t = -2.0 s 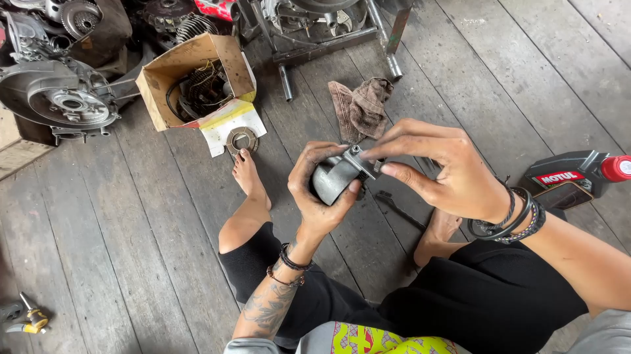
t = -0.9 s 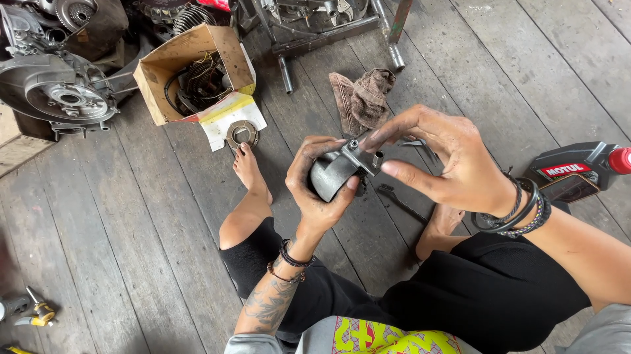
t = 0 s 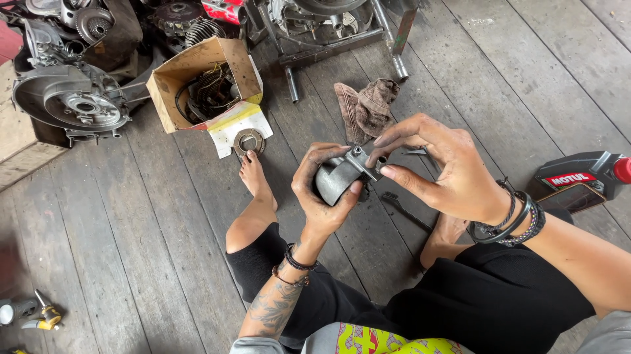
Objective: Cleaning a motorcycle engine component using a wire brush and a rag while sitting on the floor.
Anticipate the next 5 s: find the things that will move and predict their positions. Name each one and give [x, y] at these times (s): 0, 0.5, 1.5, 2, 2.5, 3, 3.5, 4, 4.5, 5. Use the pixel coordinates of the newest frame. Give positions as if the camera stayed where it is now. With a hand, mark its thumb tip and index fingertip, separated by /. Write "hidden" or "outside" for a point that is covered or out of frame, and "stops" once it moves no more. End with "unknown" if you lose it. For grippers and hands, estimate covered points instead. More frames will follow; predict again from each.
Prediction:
right hand: [382, 171]/[380, 140] [379, 174]/[387, 136] [375, 179]/[385, 138] [373, 181]/[384, 135] [371, 184]/[381, 145] [376, 189]/[380, 147] [379, 185]/[386, 137] [377, 190]/[380, 144] [388, 171]/[380, 148] [384, 177]/[384, 140]

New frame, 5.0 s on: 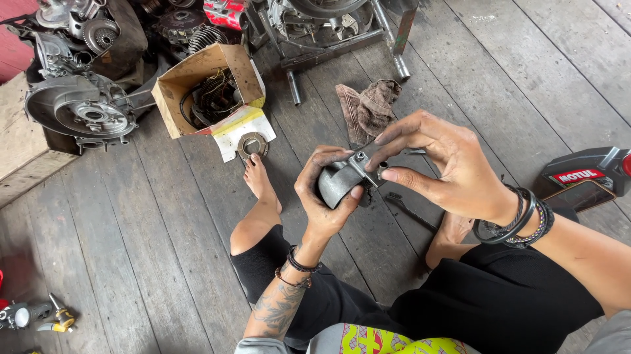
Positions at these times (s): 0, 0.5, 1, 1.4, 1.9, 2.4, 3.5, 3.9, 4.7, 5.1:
right hand: [381, 179]/[380, 141] [379, 180]/[383, 139] [377, 179]/[381, 143] [384, 173]/[378, 146] [381, 173]/[376, 147] [381, 179]/[389, 134] [376, 192]/[377, 139] [384, 185]/[375, 147] [389, 186]/[382, 163] [388, 183]/[388, 148]

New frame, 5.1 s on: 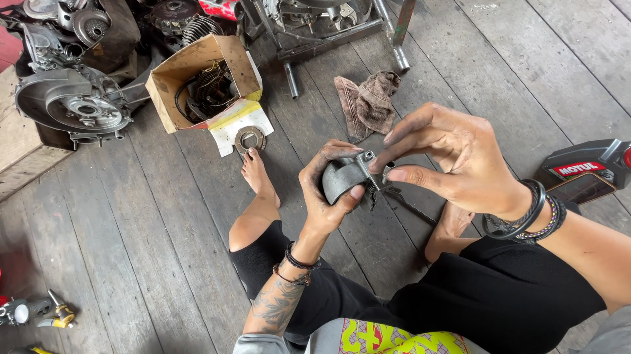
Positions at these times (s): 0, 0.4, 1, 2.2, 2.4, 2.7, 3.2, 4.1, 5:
grey metal engine component with gear: [347, 178] [345, 179] [353, 179] [340, 177] [340, 177] [341, 176] [344, 177] [357, 192] [361, 191]
black-handled wire brush: [410, 208] [410, 208] [410, 208] [410, 208] [410, 208] [408, 202] [410, 127] [468, 153] [462, 159]
small metal sleeve bolt: [388, 170] [386, 171] [397, 152] hidden hidden [399, 184] stops
left hand: [361, 186]/[357, 158] [360, 188]/[358, 159] [361, 187]/[359, 159] [344, 192]/[345, 153] [343, 191]/[346, 153] [343, 186]/[344, 150] [359, 192]/[345, 152] [377, 205]/[368, 170] [382, 204]/[374, 169]
right hand: [389, 179]/[389, 142] [389, 187]/[379, 153] [404, 155]/[402, 127] [405, 181]/[406, 175] [404, 181]/[405, 173] [402, 204]/[415, 195] [415, 117]/[411, 111] [421, 171]/[453, 160] [423, 181]/[447, 167]

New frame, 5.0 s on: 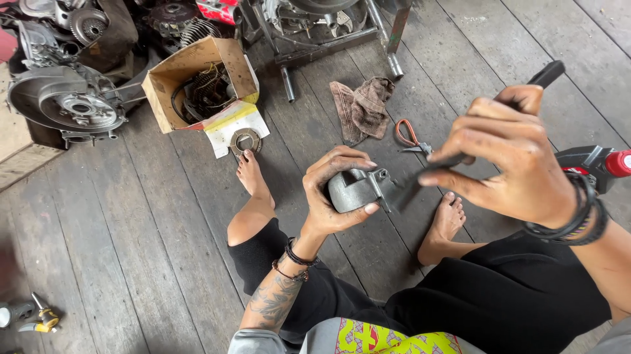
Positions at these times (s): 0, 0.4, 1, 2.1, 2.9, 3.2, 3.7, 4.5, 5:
grey metal engine component with gear: [357, 190] [349, 182] [374, 157] [351, 165] stops
black-handled wire brush: [454, 160] [457, 168] [418, 166] [448, 181] [408, 225] [409, 234] [405, 234] [409, 233] [413, 234]
left hand: [377, 203]/[370, 169] [358, 196]/[356, 158] [333, 131]/[384, 141] [371, 178]/[361, 135] [359, 163]/[353, 131] [359, 166]/[355, 133] [356, 165]/[353, 132] [358, 173]/[355, 134] [361, 174]/[358, 135]
right hand: [417, 180]/[439, 167] [431, 192]/[447, 172] [383, 188]/[410, 163] [457, 186]/[452, 172] [408, 230]/[421, 226] [405, 237]/[420, 236] [399, 236]/[413, 237] [404, 235]/[417, 236] [407, 235]/[420, 233]

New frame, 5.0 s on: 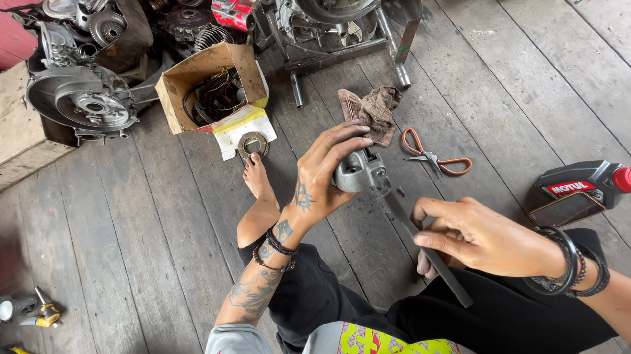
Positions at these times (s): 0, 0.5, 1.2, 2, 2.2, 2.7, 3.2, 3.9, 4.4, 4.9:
black-handled wire brush: [420, 240] [420, 236] [456, 178] [444, 184] [437, 186] [442, 184] [454, 179] [445, 188] [443, 191] [445, 199]
left hand: [370, 180]/[369, 142] [370, 172]/[367, 140] [373, 174]/[372, 144] [359, 160]/[363, 139] [368, 166]/[367, 140] [364, 164]/[368, 140] [367, 167]/[366, 141] [374, 174]/[374, 147] stops
right hand: [413, 242]/[427, 240] [415, 239]/[430, 239] [449, 182]/[455, 175] [443, 190]/[453, 180] [432, 187]/[440, 182] [437, 187]/[447, 183] [448, 184]/[460, 176] [448, 194]/[458, 187] [444, 201]/[452, 189] [448, 204]/[455, 199]

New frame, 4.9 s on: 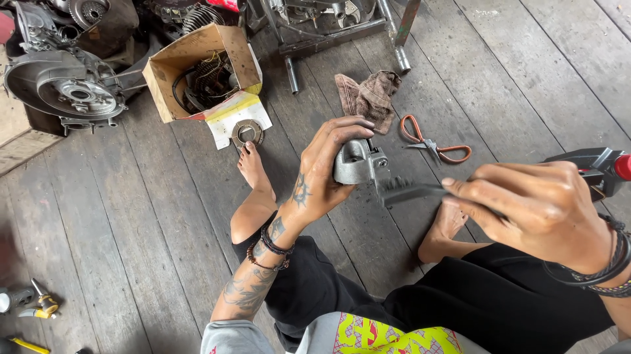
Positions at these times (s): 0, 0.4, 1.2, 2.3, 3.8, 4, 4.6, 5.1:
grey metal engine component with gear: [359, 162] [362, 163] [363, 163] [357, 160] [359, 162] [365, 169] [347, 149] [347, 160]
black-handled wire brush: [446, 191] [446, 190] [449, 181] [452, 168] [478, 137] [442, 158] [440, 144] [413, 155]
left hand: [367, 165]/[370, 137] [367, 169]/[372, 137] [371, 169]/[375, 138] [365, 166]/[364, 133] [378, 177]/[369, 132] [385, 190]/[380, 139] [322, 142]/[359, 130] [322, 119]/[361, 129]
right hand: [449, 196]/[456, 192] [448, 196]/[458, 188] [452, 189]/[462, 182] [452, 171]/[464, 168] [463, 143]/[479, 136] [443, 167]/[443, 153] [451, 153]/[434, 139] [418, 166]/[405, 149]

